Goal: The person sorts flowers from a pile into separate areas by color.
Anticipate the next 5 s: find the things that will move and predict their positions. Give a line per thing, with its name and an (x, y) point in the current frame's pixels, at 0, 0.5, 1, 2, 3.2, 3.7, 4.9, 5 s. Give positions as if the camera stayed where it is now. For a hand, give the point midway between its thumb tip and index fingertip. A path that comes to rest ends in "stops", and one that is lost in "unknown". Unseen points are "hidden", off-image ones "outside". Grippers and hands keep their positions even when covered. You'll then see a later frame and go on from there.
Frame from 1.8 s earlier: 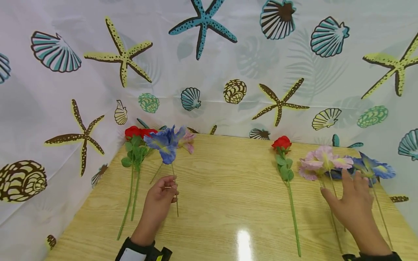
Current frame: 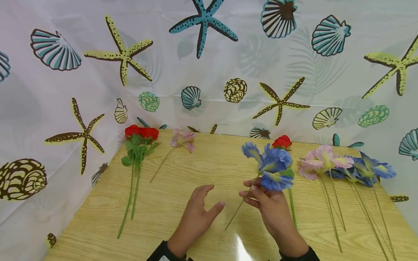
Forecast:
blue artificial iris: (269, 171) (277, 170) (359, 161) (388, 169) (364, 171) stops
pink artificial iris: (181, 141) (181, 141) (181, 141) (181, 141) (181, 141) (175, 140) (227, 132) (231, 132)
left hand: (219, 190) (187, 180) (157, 187) (140, 179) (162, 165) (161, 169) (217, 187) (222, 189)
right hand: (249, 181) (267, 181) (335, 178) (388, 187) (385, 180) (364, 174) (283, 169) (275, 170)

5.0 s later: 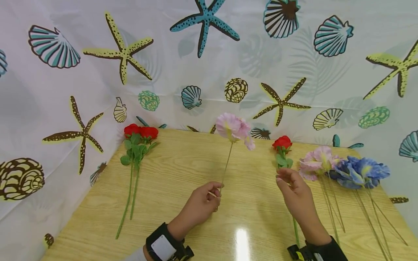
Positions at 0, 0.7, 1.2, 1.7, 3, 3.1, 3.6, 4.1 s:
pink artificial iris: (233, 133) (246, 150) (265, 150) (331, 151) (337, 157) stops
left hand: (223, 190) (238, 211) (233, 204) (189, 189) (144, 185) (141, 186) (133, 196) (134, 187)
right hand: (276, 171) (240, 177) (257, 176) (323, 172) (345, 188) (351, 188) (370, 188) (370, 188)

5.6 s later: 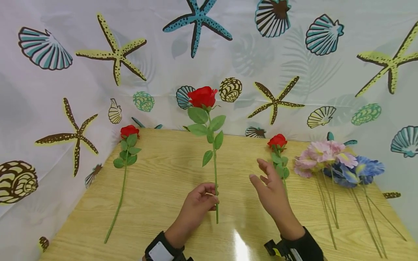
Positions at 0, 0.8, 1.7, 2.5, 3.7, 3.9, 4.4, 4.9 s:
red artificial rose: (212, 138) (239, 152) (266, 154) (292, 161) (290, 173) stops
red artificial rose: (127, 156) (127, 156) (127, 156) (127, 156) (139, 154) (149, 153) (176, 158) (201, 151)
left hand: (219, 190) (235, 203) (219, 191) (165, 183) (134, 191) (141, 191) (161, 195) (189, 195)
right hand: (253, 164) (236, 170) (265, 171) (293, 180) (306, 186) (305, 187) (299, 180) (277, 174)

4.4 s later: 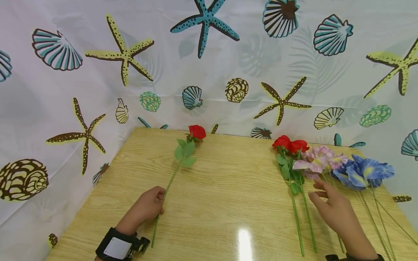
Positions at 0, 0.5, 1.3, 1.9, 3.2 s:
red artificial rose: (182, 158) (208, 151) (228, 143) (238, 150) hidden
left hand: (167, 194) (195, 195) (224, 196) (234, 204) unknown
right hand: (306, 182) (283, 175) (246, 161) (235, 167) unknown

